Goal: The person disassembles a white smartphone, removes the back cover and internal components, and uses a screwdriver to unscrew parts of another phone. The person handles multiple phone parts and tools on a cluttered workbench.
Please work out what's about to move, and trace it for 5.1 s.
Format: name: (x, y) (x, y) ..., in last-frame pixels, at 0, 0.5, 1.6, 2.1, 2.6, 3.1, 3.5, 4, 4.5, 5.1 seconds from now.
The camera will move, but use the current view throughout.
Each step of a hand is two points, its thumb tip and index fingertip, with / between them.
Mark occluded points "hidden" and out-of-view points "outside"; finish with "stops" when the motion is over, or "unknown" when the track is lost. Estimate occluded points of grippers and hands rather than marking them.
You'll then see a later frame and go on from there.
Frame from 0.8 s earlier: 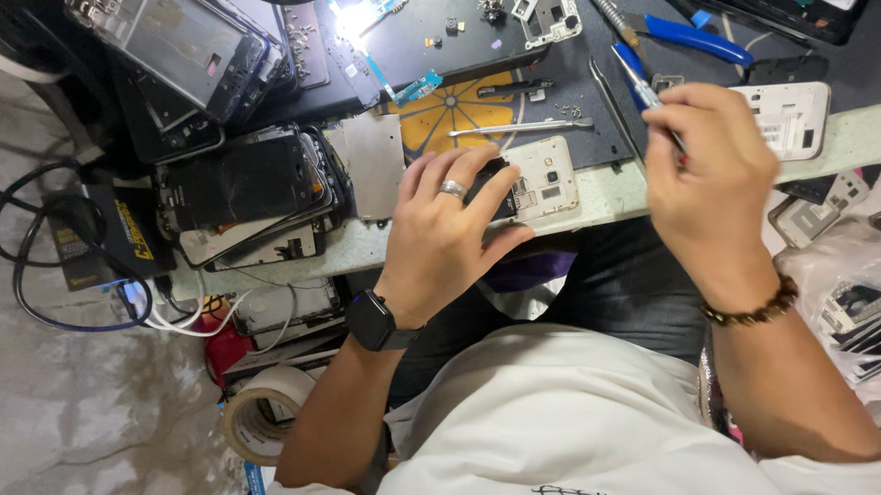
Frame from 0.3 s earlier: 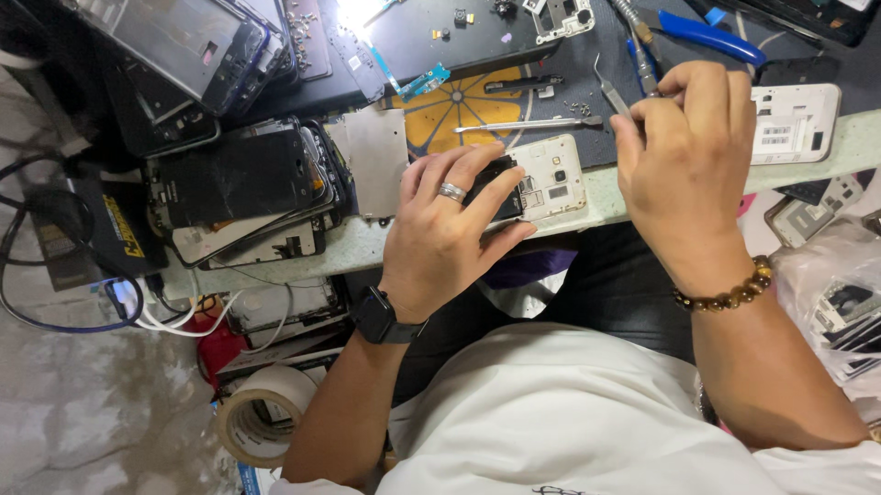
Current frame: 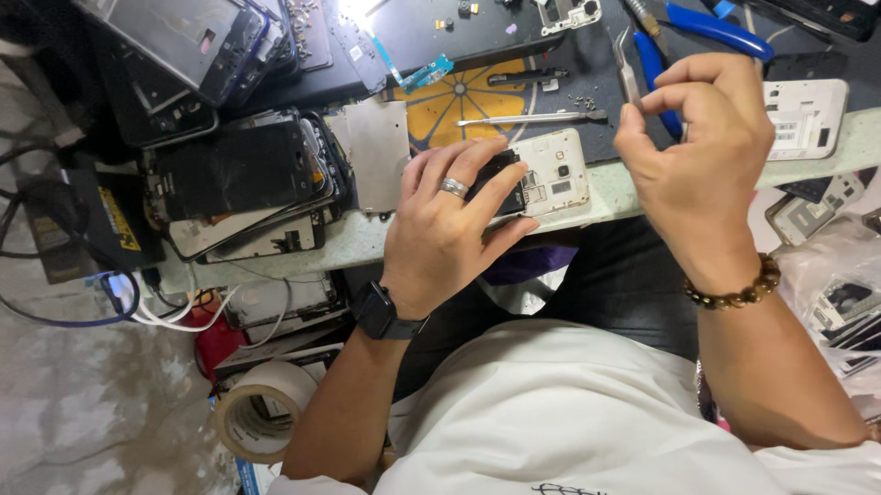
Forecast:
curved metal tweezers: (632, 92) (635, 218) (619, 233) (629, 242) (620, 253) (626, 230) (617, 224) (613, 225) (613, 238) (614, 239)
left hand: (529, 226)/(519, 168) (527, 227)/(528, 181) (523, 238)/(534, 200) (522, 237)/(533, 200) (522, 237)/(535, 196) (522, 236)/(534, 195) (523, 237)/(536, 196) (524, 239)/(539, 206) (526, 238)/(542, 211) (525, 239)/(543, 212)
right hand: (638, 117)/(653, 114) (634, 228)/(623, 197) (621, 242)/(625, 227) (624, 242)/(624, 227) (620, 237)/(613, 227) (625, 234)/(635, 226) (622, 234)/(627, 221) (620, 239)/(618, 219) stops

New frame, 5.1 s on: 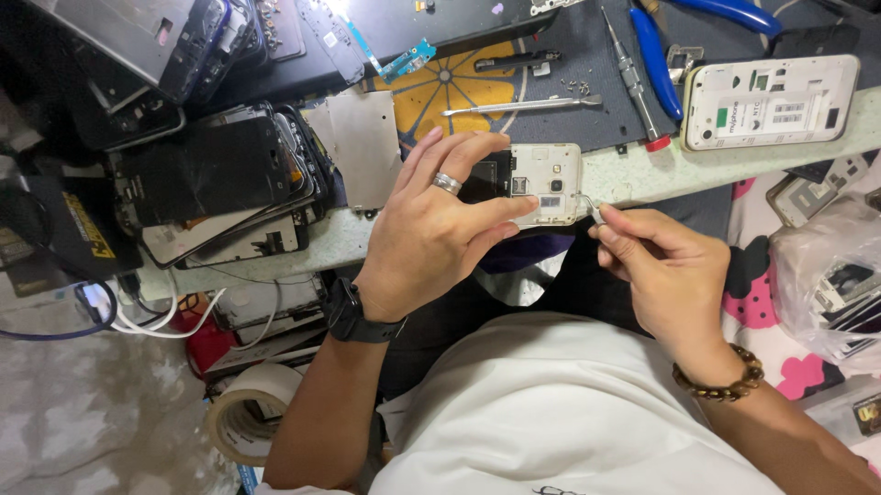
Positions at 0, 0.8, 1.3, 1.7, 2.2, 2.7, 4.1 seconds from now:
curved metal tweezers: (607, 230) (607, 218) (606, 232) (615, 228) (615, 212) (607, 201) (717, 210)
left hand: (512, 234)/(531, 205) (514, 234)/(533, 205) (514, 235)/(530, 207) (515, 237)/(527, 208) (527, 234)/(557, 202) (522, 227)/(551, 203) (531, 226)/(535, 205)
right hand: (607, 230)/(605, 210) (617, 232)/(609, 209) (608, 231)/(603, 210) (608, 232)/(608, 205) (619, 224)/(624, 207) (636, 226)/(630, 199) (631, 208)/(629, 193)

